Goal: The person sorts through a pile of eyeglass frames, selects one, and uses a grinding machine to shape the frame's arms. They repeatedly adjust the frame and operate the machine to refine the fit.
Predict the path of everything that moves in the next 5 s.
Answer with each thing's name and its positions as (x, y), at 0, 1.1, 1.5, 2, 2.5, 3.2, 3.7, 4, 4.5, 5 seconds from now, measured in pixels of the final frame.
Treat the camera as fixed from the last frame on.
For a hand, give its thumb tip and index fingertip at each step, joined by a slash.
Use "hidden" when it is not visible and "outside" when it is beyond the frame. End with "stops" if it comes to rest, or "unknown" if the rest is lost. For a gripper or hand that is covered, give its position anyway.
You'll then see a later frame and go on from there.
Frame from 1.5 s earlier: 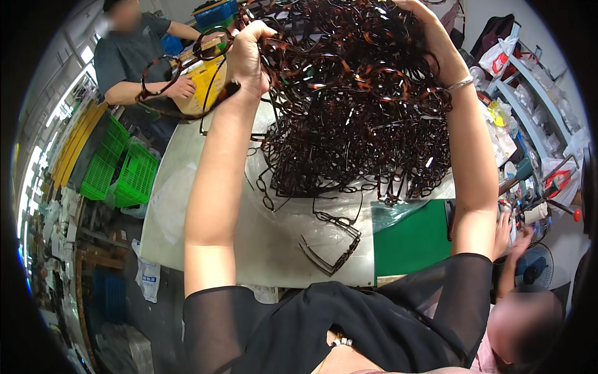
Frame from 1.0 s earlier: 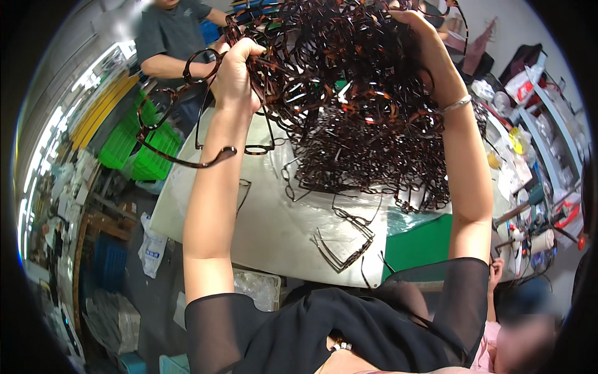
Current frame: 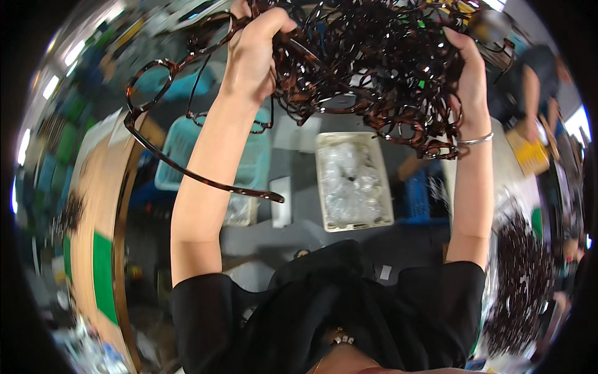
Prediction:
bundle of tortoiseshell eyeglass frames: (369, 65) (78, 188) (80, 195) (87, 165) (79, 160) (86, 218) (80, 220) (77, 225) (71, 228) hidden
left hand: (291, 20)/(270, 7) (57, 217)/(54, 215) (60, 220)/(62, 218) (70, 193)/(66, 190) (70, 182)/(62, 185) (88, 240)/(82, 253) (91, 242)/(80, 252) (108, 246)/(98, 257) (108, 246)/(100, 256) (104, 254)/(98, 262)
right hand: (448, 32)/(423, 28) (72, 138)/(69, 146) (71, 145)/(68, 156) (87, 119)/(83, 126) (92, 130)/(90, 133) (82, 211)/(86, 198) (106, 207)/(91, 204) (100, 231)/(87, 221) (85, 246)/(79, 236) (99, 219)/(98, 217)

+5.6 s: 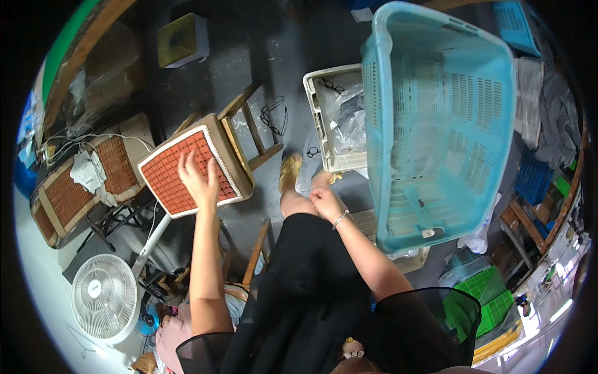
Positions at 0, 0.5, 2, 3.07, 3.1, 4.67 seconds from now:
left hand: (210, 159)/(193, 151) (197, 166)/(178, 154) (294, 200)/(304, 196) (435, 244)/(441, 227) (427, 255)/(434, 241) (525, 168)/(519, 162)
right hand: (311, 195)/(311, 195) (307, 155)/(308, 148) (301, 255)/(298, 236) (358, 269)/(362, 261) (360, 272)/(363, 264) (514, 218)/(512, 217)

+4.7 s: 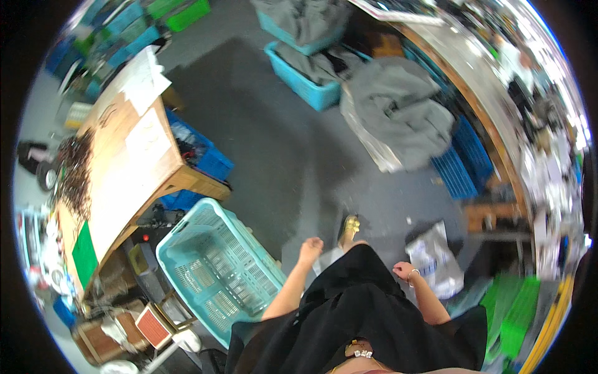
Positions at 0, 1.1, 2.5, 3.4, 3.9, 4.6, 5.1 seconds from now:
left hand: (321, 241)/(318, 239) (225, 57)/(224, 60) (146, 44)/(146, 48) (112, 81)/(113, 84) (110, 90)/(113, 91) (98, 105)/(101, 106) (70, 144)/(73, 143)
right hand: (394, 268)/(395, 267) (303, 85)/(305, 86) outside (85, 66)/(85, 67) (80, 105)/(81, 107) (81, 127)/(82, 129) (70, 159)/(70, 159)

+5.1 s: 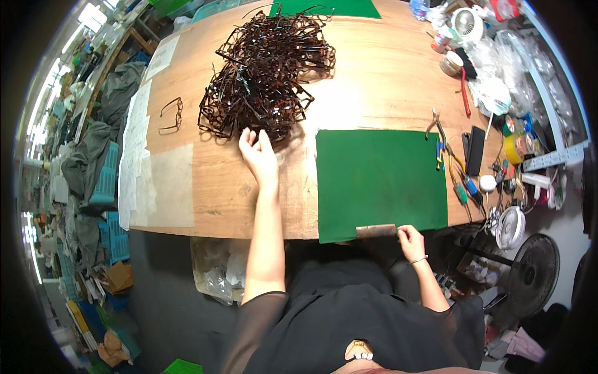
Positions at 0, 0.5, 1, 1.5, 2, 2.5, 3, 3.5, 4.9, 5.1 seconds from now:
round tortoiseshell eyeglass frame: hidden (297, 99) (377, 129) (442, 170) (495, 207) (493, 198) (468, 187) (462, 185) (411, 157) (348, 132)
left hand: (260, 131)/(250, 130) (285, 100)/(291, 90) (377, 119)/(383, 113) (436, 151)/(435, 143) (493, 191)/(487, 185) (492, 184)/(483, 174) (466, 167)/(457, 158) (460, 167)/(449, 155) (419, 153)/(416, 138) (359, 128)/(358, 115)
right hand: (400, 231)/(400, 230) (396, 209)/(396, 209) (394, 213)/(395, 212) (393, 213)/(392, 211) (433, 237)/(431, 237) (429, 242)/(426, 240) (471, 228)/(465, 220) (466, 224)/(458, 217) (432, 221)/(430, 215) (430, 231)/(428, 227)

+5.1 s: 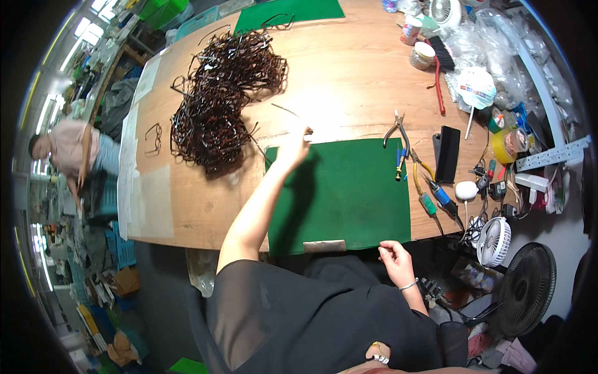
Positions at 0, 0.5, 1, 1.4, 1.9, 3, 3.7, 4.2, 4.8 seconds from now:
teal metal lever press: (433, 292) (433, 292) (433, 292) (434, 295) (448, 294) (467, 309) (330, 209) (319, 194) (303, 182)
left hand: (308, 143)/(307, 130) (288, 144)/(281, 128) (410, 207)/(412, 195) (411, 259)/(415, 248) (416, 281)/(420, 269) (459, 261)/(464, 247) (355, 148)/(353, 143) (342, 146)/(340, 143) (331, 139)/(328, 137)
right hand: (381, 250)/(381, 245) (400, 276)/(401, 276) (427, 308)/(423, 312) (417, 298)/(412, 300) (446, 308)/(444, 312) unknown

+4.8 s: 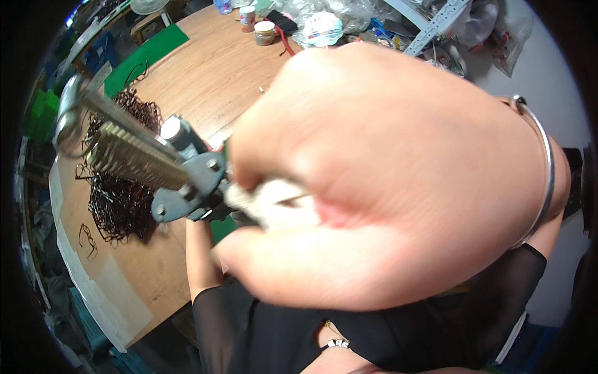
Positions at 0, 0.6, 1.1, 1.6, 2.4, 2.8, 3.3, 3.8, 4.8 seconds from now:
teal metal lever press: (192, 178) (212, 171) (212, 171) (212, 171) (212, 171) (212, 171) (212, 171) (212, 171) hidden
blue-handled soldering iron: hidden (334, 125) (357, 69) (344, 76) stops
green-handled soldering iron: (330, 141) (330, 141) (325, 144) (323, 146) (341, 80) (333, 79) stops
left hand: (211, 146)/(210, 147) (226, 236)/(230, 241) (344, 154)/(329, 149) (336, 163)/(331, 155) (349, 95)/(347, 88) (353, 99)/(346, 91) (313, 171)/(308, 166) (301, 174)/(296, 169) (290, 123)/(275, 136)
right hand: (319, 219)/(276, 172) (333, 140)/(332, 127) (342, 85)/(347, 79) (332, 83)/(340, 88) (358, 85)/(358, 82) (357, 82)/(355, 78) (283, 135)/(281, 133) (280, 145)/(277, 140) outside

